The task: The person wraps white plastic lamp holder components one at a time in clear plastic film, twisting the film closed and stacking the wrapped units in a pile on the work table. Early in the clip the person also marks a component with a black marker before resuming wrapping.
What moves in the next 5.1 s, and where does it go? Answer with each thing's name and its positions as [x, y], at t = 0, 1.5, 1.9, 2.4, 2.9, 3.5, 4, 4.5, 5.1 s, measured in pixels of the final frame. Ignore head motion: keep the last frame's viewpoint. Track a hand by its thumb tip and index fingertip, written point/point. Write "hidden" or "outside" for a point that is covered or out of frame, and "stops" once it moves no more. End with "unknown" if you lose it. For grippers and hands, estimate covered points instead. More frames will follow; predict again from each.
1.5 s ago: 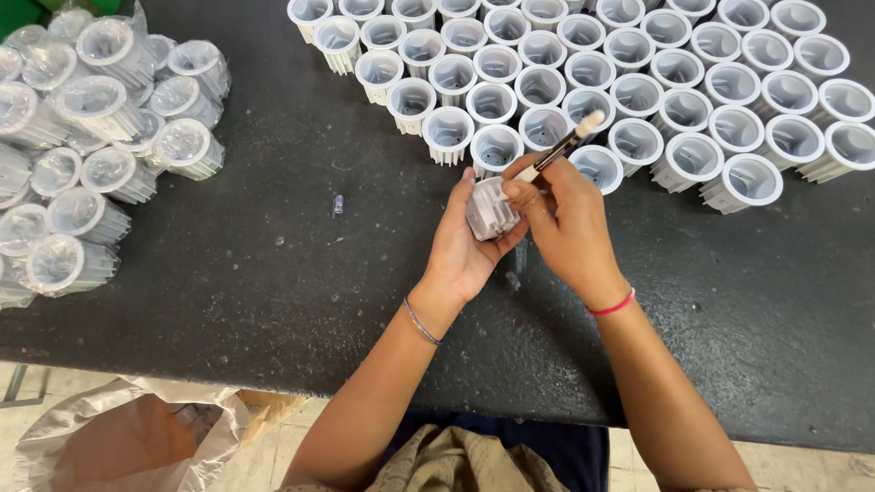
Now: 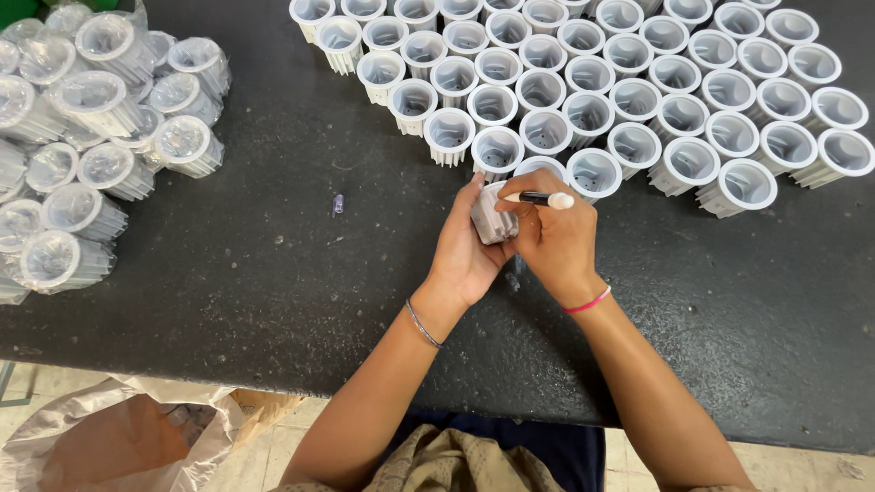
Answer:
white plastic lamp holder: [494, 215] [473, 190] [439, 195] stops
black and white marker pen: [539, 200] [644, 128] [678, 119] [691, 114] [686, 111] [571, 163] [509, 215] [490, 233] [468, 250]
small clear purple pen cap: [338, 204] [338, 204] [338, 204] [338, 204] [338, 204] [369, 193] [396, 184] [424, 213] [411, 210]
left hand: [473, 181]/[500, 181] [498, 186]/[462, 144] [451, 197]/[407, 133] [330, 191]/[299, 149] [332, 188]/[321, 179] [335, 195]/[330, 186] [383, 175]/[395, 169] [417, 199]/[430, 197] [410, 206]/[417, 201]
right hand: [522, 199]/[509, 191] [590, 138]/[588, 138] [627, 119]/[624, 119] [634, 111]/[629, 114] [637, 108]/[630, 117] [512, 173]/[517, 157] [468, 223]/[475, 198] [459, 237]/[465, 211] [433, 245]/[446, 223]

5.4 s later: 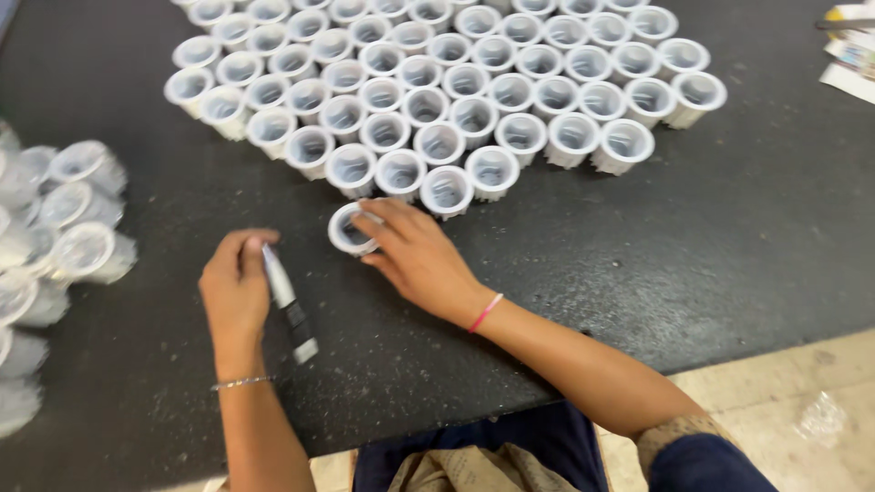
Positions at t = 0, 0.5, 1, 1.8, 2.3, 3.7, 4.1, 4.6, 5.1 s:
white plastic lamp holder: [354, 230] [361, 233] [695, 125] [683, 135] stops
small clear purple pen cap: [267, 251] [287, 260] stops
white plastic lamp holder: [93, 253] [93, 253] [93, 253] [93, 253] [93, 253] [224, 164] [384, 221] [397, 249] [351, 234]
clear plastic film bag: [93, 253] [93, 253] [93, 253] [93, 253] [93, 253] [224, 164] [386, 221] [399, 249] [373, 228]
left hand: [257, 236]/[272, 233] [269, 239]/[258, 233] [277, 237]/[262, 226] [281, 233]/[270, 223] [213, 234]/[201, 228] [187, 172]/[214, 154] [351, 185]/[384, 193] [376, 197]/[402, 223] [326, 190]/[343, 198]
right hand: [369, 262]/[359, 219] [390, 247]/[368, 234] [709, 147]/[711, 132] [644, 119]/[642, 82] [433, 252]/[408, 250] [439, 239]/[419, 236] [430, 230]/[421, 208] [414, 263]/[407, 243] [430, 223]/[426, 220]

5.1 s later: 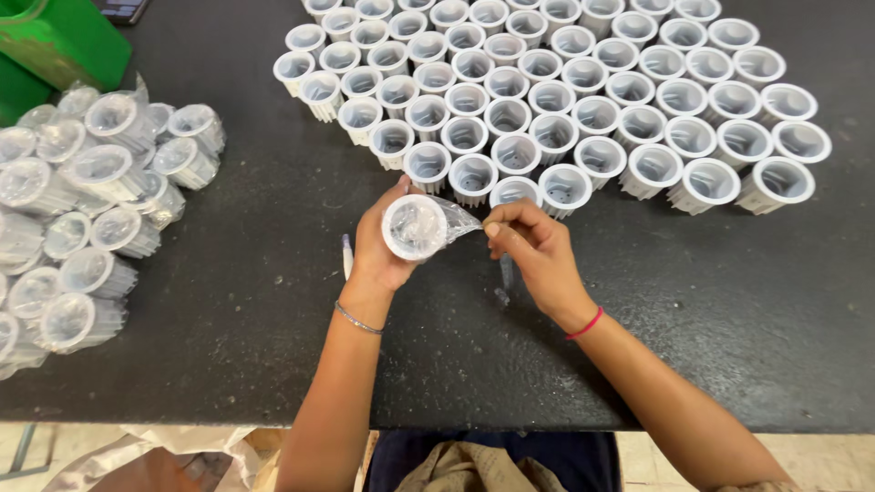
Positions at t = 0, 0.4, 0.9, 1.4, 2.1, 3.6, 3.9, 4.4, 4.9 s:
white plastic lamp holder: [414, 227] [434, 227] [459, 238] [459, 236] [459, 235] [399, 214] [407, 216] [426, 223] [419, 209]
clear plastic film bag: [437, 224] [447, 224] [467, 236] [463, 236] [463, 235] [423, 209] [428, 212] [456, 224] [456, 210]
left hand: [398, 181]/[412, 191] [406, 180]/[431, 202] [432, 189]/[455, 212] [428, 188]/[453, 209] [428, 190]/[453, 212] [366, 169]/[391, 186] [376, 170]/[399, 187] [400, 180]/[419, 200] [378, 168]/[407, 185]
right hand: [492, 229]/[488, 226] [485, 234]/[480, 215] [477, 244]/[488, 220] [472, 259]/[466, 225] [480, 245]/[485, 231] [507, 224]/[496, 212] [495, 226]/[490, 207] [509, 228]/[513, 221] [508, 227]/[530, 207]

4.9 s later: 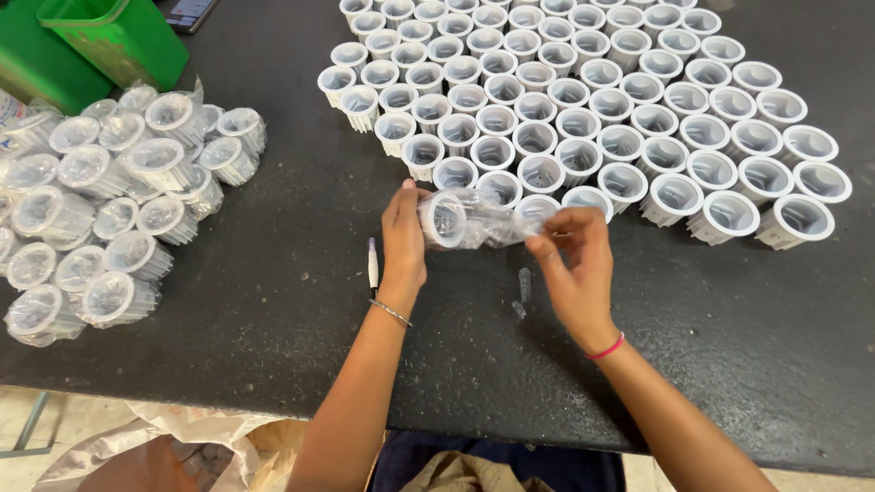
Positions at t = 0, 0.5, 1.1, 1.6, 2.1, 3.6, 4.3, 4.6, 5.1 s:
white plastic lamp holder: [796, 221] [796, 221] [796, 221] [796, 221] [796, 221] [799, 228] [446, 142] [364, 153] [316, 160]
black and white marker pen: [373, 275] [373, 275] [361, 286] [352, 296] [472, 36] hidden [452, 120] [367, 128] [393, 165]
small clear purple pen cap: [372, 245] [372, 245] [373, 244] [374, 244] [435, 30] hidden hidden hidden hidden
white plastic lamp holder: [443, 220] [490, 245] [386, 191] [284, 206] [283, 208] [314, 199] [303, 212] [303, 212] hidden
clear plastic film bag: [480, 223] [494, 238] [397, 179] [262, 169] [248, 174] [336, 185] [140, 207] stops
left hand: [407, 178]/[432, 196] [472, 200]/[488, 218] [352, 179]/[377, 174] [262, 208]/[272, 186] [265, 208]/[273, 186] [295, 177]/[292, 188] [390, 171]/[356, 133] [374, 166]/[363, 139] [290, 174]/[318, 141]
right hand: [529, 242]/[551, 224] [524, 242]/[540, 217] [514, 254]/[519, 236] [411, 280]/[376, 281] [473, 51]/[472, 50] [810, 250]/[823, 234] [467, 144]/[464, 134] [389, 153]/[390, 130] [428, 193]/[421, 176]

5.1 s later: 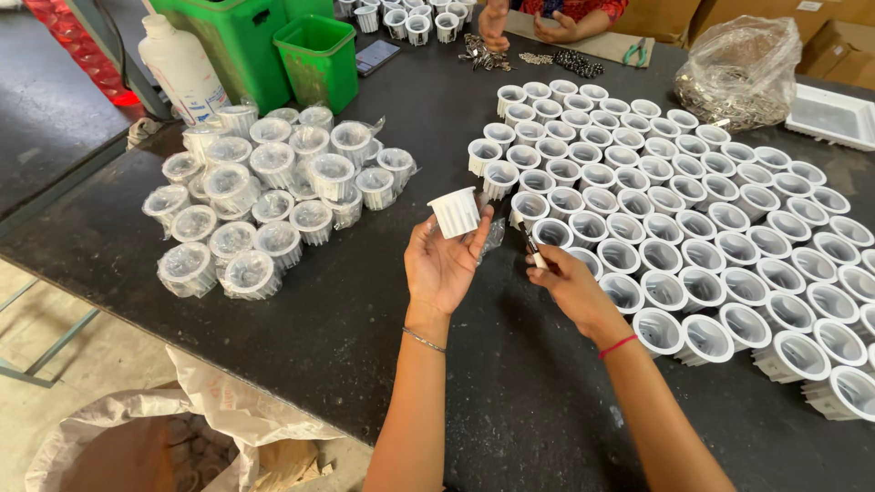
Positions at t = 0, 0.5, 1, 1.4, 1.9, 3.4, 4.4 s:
white plastic lamp holder: [455, 212] [447, 212] [431, 210] [430, 211] [435, 208] [540, 24] hidden
black and white marker pen: [529, 239] [511, 235] [496, 238] [489, 232] [523, 208] hidden hidden
left hand: [432, 217]/[463, 197] [441, 217]/[431, 195] [448, 222]/[405, 206] [452, 223]/[402, 208] [444, 217]/[421, 191] [558, 4]/outside [536, 83]/[526, 67]
right hand: [533, 270]/[527, 252] [530, 258]/[526, 245] [512, 256]/[508, 240] [505, 253]/[503, 237] [542, 238]/[533, 218] [455, 332]/[454, 327] [449, 318]/[449, 318]

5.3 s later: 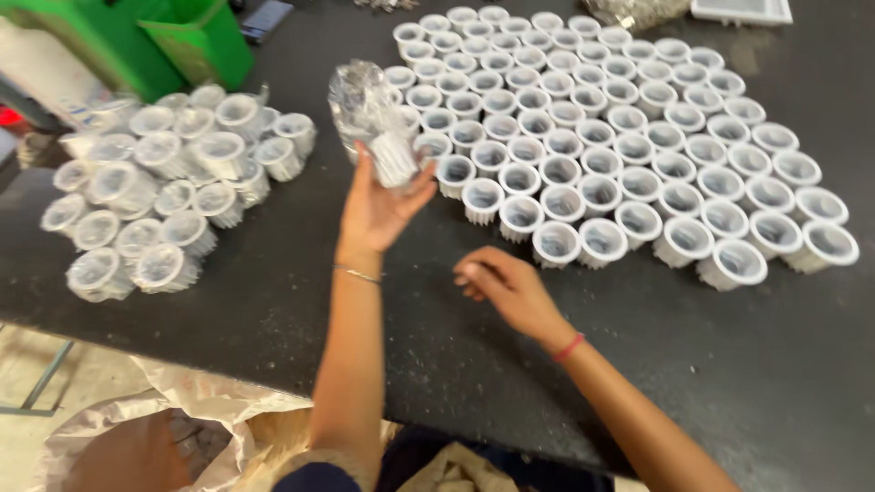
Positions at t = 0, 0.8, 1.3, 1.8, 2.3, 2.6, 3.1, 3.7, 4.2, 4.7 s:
white plastic lamp holder: [392, 159] [470, 204] [514, 226] [507, 234] [508, 235] [522, 240] [526, 232] stops
clear plastic film bag: [366, 112] [488, 186] [536, 221] [526, 238] [539, 245] [472, 219] [430, 232] [473, 300] [472, 296] [477, 294]
left hand: [359, 154]/[399, 142] [439, 175]/[476, 182] [499, 202]/[509, 209] [492, 198]/[501, 211] [494, 208]/[503, 213] [432, 184]/[441, 189] [401, 182]/[390, 166] [512, 222]/[515, 215] [502, 216]/[511, 203] [507, 226]/[509, 208]
right hand: [468, 270]/[458, 272] [529, 255]/[533, 231] [547, 253]/[557, 245] [537, 264]/[529, 230] [512, 269]/[523, 243] [546, 248]/[541, 239] [551, 245]/[538, 240] [551, 242]/[553, 227] [541, 245]/[548, 216] [553, 240]/[538, 218]

